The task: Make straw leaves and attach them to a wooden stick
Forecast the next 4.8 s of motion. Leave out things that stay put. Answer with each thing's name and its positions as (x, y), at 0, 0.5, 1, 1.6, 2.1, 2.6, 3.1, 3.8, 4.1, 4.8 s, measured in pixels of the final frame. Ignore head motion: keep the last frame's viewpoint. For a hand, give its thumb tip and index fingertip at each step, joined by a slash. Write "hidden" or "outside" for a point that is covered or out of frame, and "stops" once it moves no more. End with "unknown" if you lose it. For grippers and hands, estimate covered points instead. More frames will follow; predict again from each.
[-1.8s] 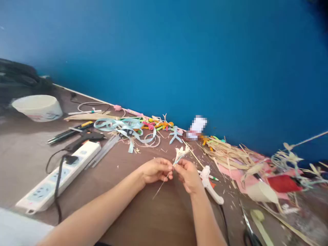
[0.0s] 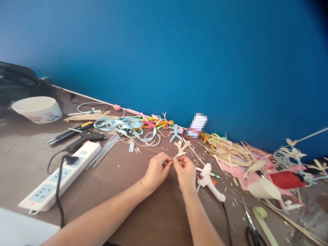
straw flower sprig with light blue ribbon: (176, 156) (178, 157) (178, 157) (177, 156) (176, 157) (173, 157) (172, 157) (184, 156) (179, 159) (180, 158)
left hand: (172, 162)/(174, 164) (176, 163)/(175, 166) (176, 165)/(174, 167) (174, 164)/(174, 165) (176, 161)/(177, 161) (175, 160)/(175, 162) (176, 160)/(173, 162) (186, 159)/(185, 161) (180, 161)/(179, 163) (180, 161)/(178, 163)
right hand: (174, 159)/(175, 162) (177, 159)/(179, 161) (175, 161)/(178, 163) (174, 160)/(175, 162) (173, 162)/(173, 165) (174, 163)/(175, 167) (174, 163)/(174, 167) (185, 157)/(185, 156) (180, 160)/(182, 158) (179, 160)/(181, 160)

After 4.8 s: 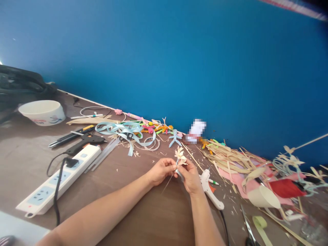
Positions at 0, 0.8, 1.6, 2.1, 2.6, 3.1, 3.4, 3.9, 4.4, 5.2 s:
straw flower sprig with light blue ribbon: (178, 163) (175, 160) (175, 157) (171, 155) (175, 159) (172, 155) (173, 156) (174, 157) (174, 158) (175, 159)
left hand: (178, 166)/(177, 168) (175, 164)/(175, 166) (175, 159)/(176, 158) (172, 156)/(172, 157) (175, 162)/(175, 162) (173, 157)/(173, 158) (174, 159)/(174, 159) stops
right hand: (178, 165)/(180, 165) (176, 164)/(178, 166) (182, 163)/(185, 155) (181, 164)/(180, 170) (178, 163)/(194, 150) (179, 162)/(190, 152) (176, 163)/(182, 155) (176, 163)/(179, 155) (176, 163)/(177, 156) (175, 169)/(198, 155)

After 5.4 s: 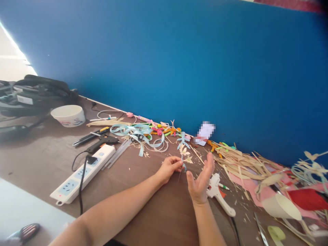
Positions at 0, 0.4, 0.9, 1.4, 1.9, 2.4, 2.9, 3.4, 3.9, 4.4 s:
right hand: (189, 170)/(211, 156) (189, 162)/(185, 157) (184, 165)/(184, 164) (185, 163)/(184, 164) (184, 163)/(183, 164) (186, 163)/(185, 165) (185, 164)/(183, 164) (185, 166)/(182, 165) (185, 167)/(182, 165) (185, 165)/(184, 167)

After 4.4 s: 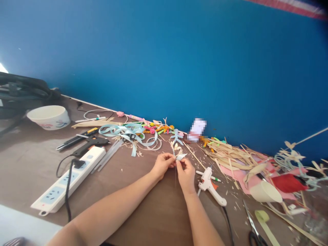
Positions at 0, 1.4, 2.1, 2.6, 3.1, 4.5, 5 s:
straw flower sprig with light blue ribbon: (175, 156) (172, 154) (181, 156) (183, 156) (180, 156) (176, 156) (175, 156)
right hand: (178, 161)/(177, 163) (186, 157)/(186, 155) (180, 158)/(180, 162) (182, 158)/(181, 159) (180, 158)/(179, 160) (176, 160)/(175, 161) (175, 160)/(176, 159)

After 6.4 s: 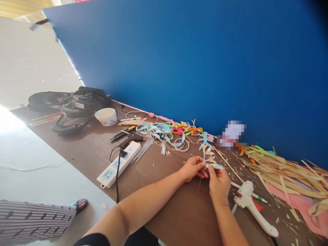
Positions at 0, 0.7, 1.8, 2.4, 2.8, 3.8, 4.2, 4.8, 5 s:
straw flower sprig with light blue ribbon: (206, 162) (205, 160) (205, 161) (205, 161) (205, 163) (216, 170) (212, 167) (205, 163) (205, 163)
white hot glue gun: (247, 197) (247, 197) (247, 197) (262, 199) (258, 193) (251, 190) (288, 193) (228, 189) (228, 189)
left hand: (208, 163)/(205, 164) (208, 161)/(205, 164) (206, 161)/(204, 163) (206, 162)/(205, 164) (207, 162)/(205, 165) (218, 170)/(215, 171) (212, 168)/(211, 169) (205, 163)/(206, 165) (205, 163)/(205, 165)
right hand: (209, 165)/(209, 165) (208, 169)/(205, 168) (284, 196)/(286, 194) (259, 210)/(260, 202) (247, 197)/(249, 196) (243, 193)/(241, 192) (281, 197)/(275, 192) (221, 198)/(222, 194) (226, 197)/(222, 195)

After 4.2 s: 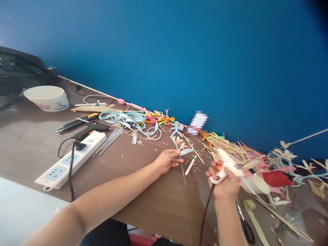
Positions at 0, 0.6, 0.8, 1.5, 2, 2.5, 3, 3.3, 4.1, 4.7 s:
straw flower sprig with light blue ribbon: (180, 152) (174, 149) (175, 149) (176, 150) (176, 150) (175, 150) (175, 150) (172, 145) (174, 149) (175, 148)
white hot glue gun: (228, 164) (191, 168) (191, 168) (191, 167) (191, 168) (191, 169) (211, 169) (185, 170) (199, 172) (202, 174)
left hand: (180, 152)/(179, 153) (175, 149)/(175, 150) (175, 149)/(175, 151) (176, 151)/(175, 152) (176, 150)/(176, 152) (176, 151)/(175, 152) (175, 150)/(175, 151) (171, 146)/(172, 146) (174, 149)/(174, 150) (176, 149)/(175, 152)
right hand: (223, 168)/(220, 165) (185, 176)/(186, 173) (188, 174)/(186, 174) (187, 174)/(185, 172) (187, 175)/(186, 175) (188, 176)/(186, 175) (210, 178)/(212, 173) (193, 176)/(188, 171) (204, 181)/(202, 172) (181, 149)/(180, 153)

